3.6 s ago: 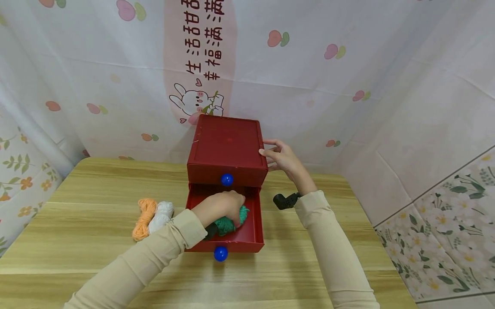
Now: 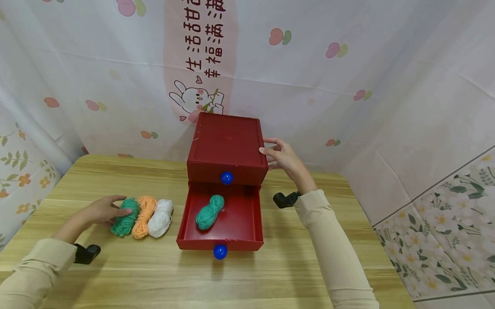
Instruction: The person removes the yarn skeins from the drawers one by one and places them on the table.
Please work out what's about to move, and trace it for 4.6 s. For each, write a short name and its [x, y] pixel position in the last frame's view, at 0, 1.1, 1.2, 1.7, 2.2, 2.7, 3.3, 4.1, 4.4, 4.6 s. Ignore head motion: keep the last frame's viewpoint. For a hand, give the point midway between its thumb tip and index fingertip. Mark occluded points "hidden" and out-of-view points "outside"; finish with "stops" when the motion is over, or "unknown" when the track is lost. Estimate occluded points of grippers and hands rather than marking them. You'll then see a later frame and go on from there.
teal green yarn skein: [210, 212] [210, 212] [210, 212] [211, 212] [214, 211] [215, 212] [217, 214] [173, 197] [133, 195] [111, 196]

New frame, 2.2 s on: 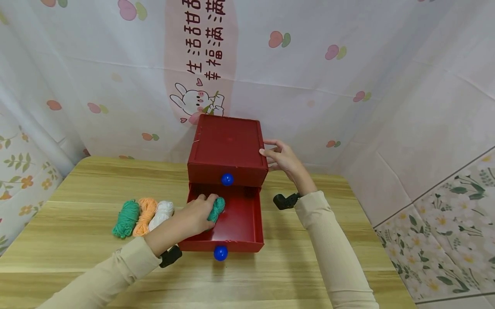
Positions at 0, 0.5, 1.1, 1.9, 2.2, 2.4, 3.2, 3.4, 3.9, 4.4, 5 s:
teal green yarn skein: [214, 212] [216, 214] [217, 215] [174, 198] [134, 196] [113, 198] [107, 214] [106, 218] stops
left hand: [219, 212] [220, 214] [222, 213] [178, 194] [138, 192] [115, 193] unknown

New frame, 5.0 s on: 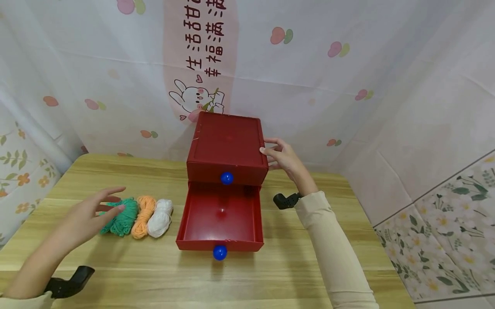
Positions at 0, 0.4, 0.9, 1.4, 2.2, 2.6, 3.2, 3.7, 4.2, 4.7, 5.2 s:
red drawer with blue knob: [221, 220] [221, 220] [221, 220] [222, 220] [222, 215] [222, 210] [223, 209] [223, 207] [224, 201] [224, 194] [224, 191]
left hand: [127, 200] [187, 231] [221, 263] [224, 259] [223, 246] [224, 237] [225, 234] [224, 229] [225, 215] [226, 201] [226, 196]

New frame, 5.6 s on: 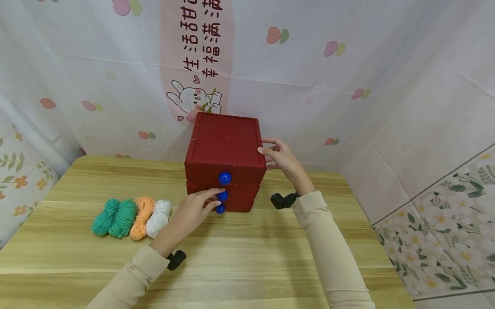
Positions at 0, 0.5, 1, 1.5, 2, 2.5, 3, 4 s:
red drawer with blue knob: [220, 205] [220, 205] [221, 205] [221, 207] [221, 212] [220, 217] [220, 224] [219, 232]
left hand: [224, 197] [220, 207] [226, 210] [225, 212] [225, 224] [224, 237] [224, 251] [224, 267]

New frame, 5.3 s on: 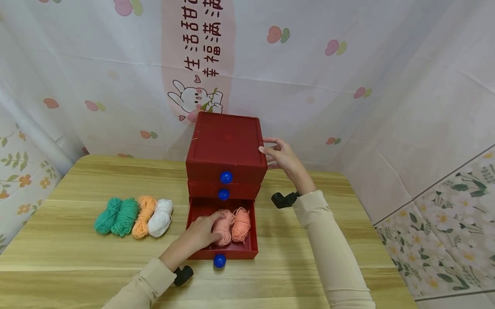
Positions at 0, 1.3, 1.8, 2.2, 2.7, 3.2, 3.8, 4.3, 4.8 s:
light pink yarn skein: [222, 228] [204, 225] [160, 215] [120, 209] [79, 209] [90, 213] stops
left hand: [226, 227] [204, 224] [157, 216] [115, 209] [70, 210] [81, 212] [82, 215] [118, 202] [199, 216]

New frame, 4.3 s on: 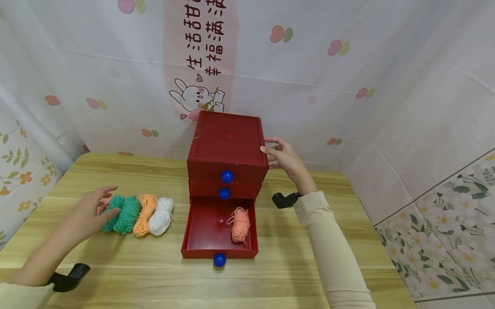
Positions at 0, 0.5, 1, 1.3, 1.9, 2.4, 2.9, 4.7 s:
coral pink yarn skein: [241, 225] [241, 225] [241, 225] [241, 225] [242, 225] [238, 225] [218, 220] [64, 206]
left hand: [119, 200] [200, 215] [241, 225] [248, 227] [248, 227] [243, 224] [221, 219] [62, 196]

